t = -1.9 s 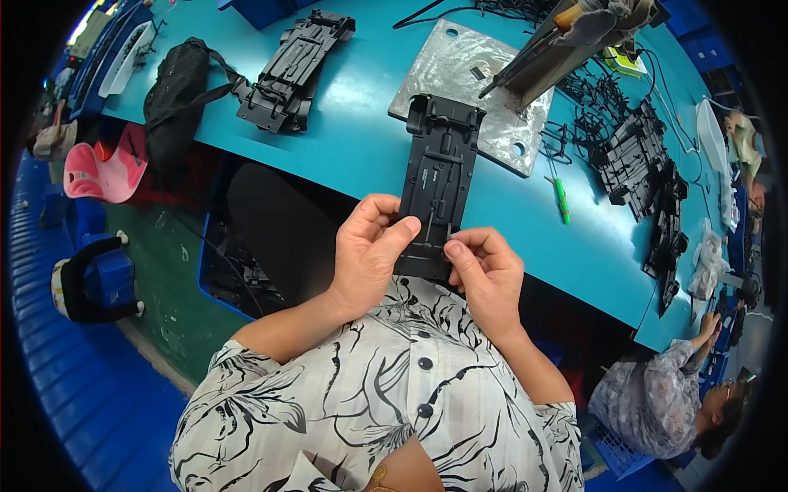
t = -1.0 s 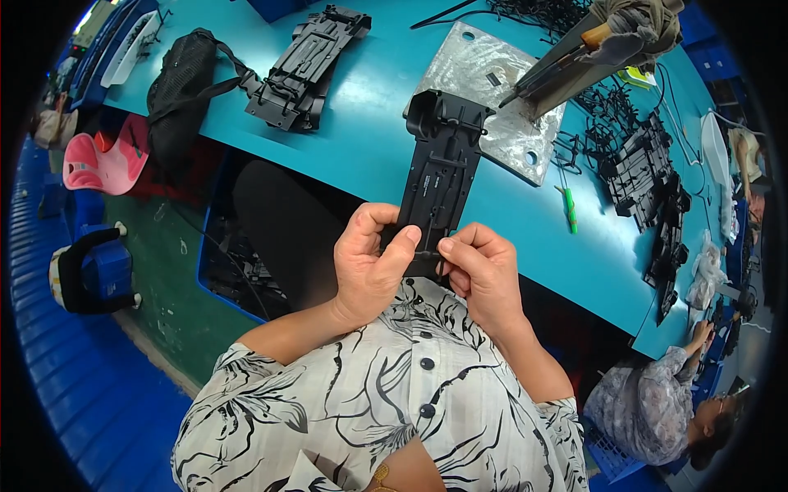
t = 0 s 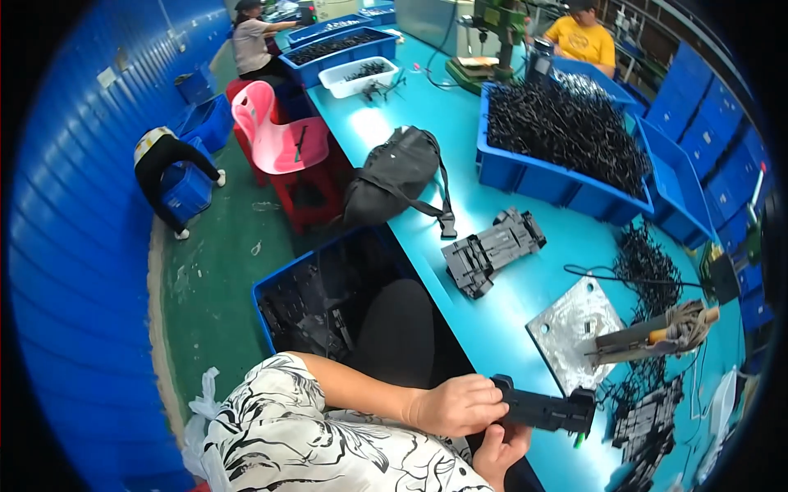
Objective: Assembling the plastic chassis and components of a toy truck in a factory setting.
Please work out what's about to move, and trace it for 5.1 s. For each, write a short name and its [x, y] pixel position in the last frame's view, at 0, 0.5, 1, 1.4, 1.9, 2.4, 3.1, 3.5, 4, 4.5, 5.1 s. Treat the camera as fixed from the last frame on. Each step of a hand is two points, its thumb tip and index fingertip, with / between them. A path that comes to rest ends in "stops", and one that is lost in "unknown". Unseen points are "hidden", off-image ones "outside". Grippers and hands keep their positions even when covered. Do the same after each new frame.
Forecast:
black plastic toy truck chassis: [537, 410] [538, 423] [543, 407] [553, 405] [560, 392] [568, 380] [578, 370] stops
left hand: [492, 419]/[505, 405] [519, 412]/[536, 401] [519, 382]/[520, 385] [532, 373]/[530, 381] [550, 352]/[547, 363] [561, 338]/[554, 348] [574, 324]/[567, 334] [577, 324]/[570, 333] stops
right hand: [499, 421]/[504, 406] [529, 432]/[531, 415] [531, 421]/[526, 410] [542, 417]/[538, 398] [546, 401]/[550, 384] [557, 387]/[559, 370] [568, 378]/[578, 360] stops

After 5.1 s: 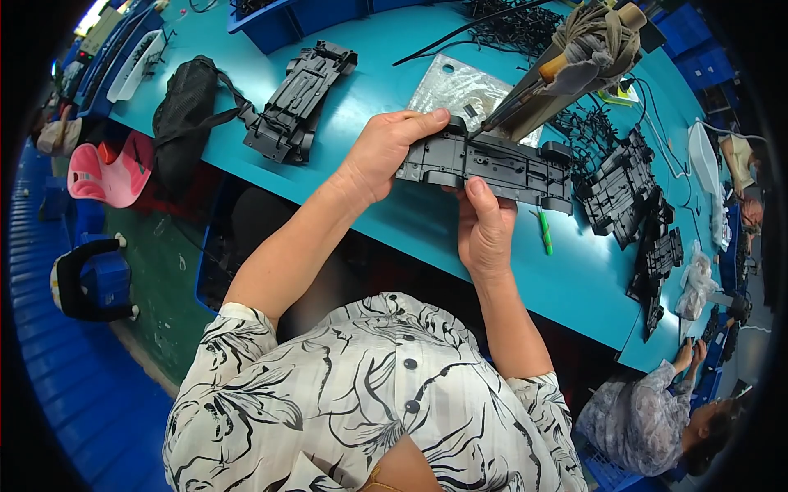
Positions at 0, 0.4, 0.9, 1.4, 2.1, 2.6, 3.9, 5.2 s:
black plastic toy truck chassis: [485, 166] [485, 166] [485, 166] [479, 158] stops
right hand: [474, 180]/[480, 154] [473, 181]/[480, 155] [474, 181]/[480, 156] [472, 175]/[466, 160] [472, 166]/[470, 151] stops

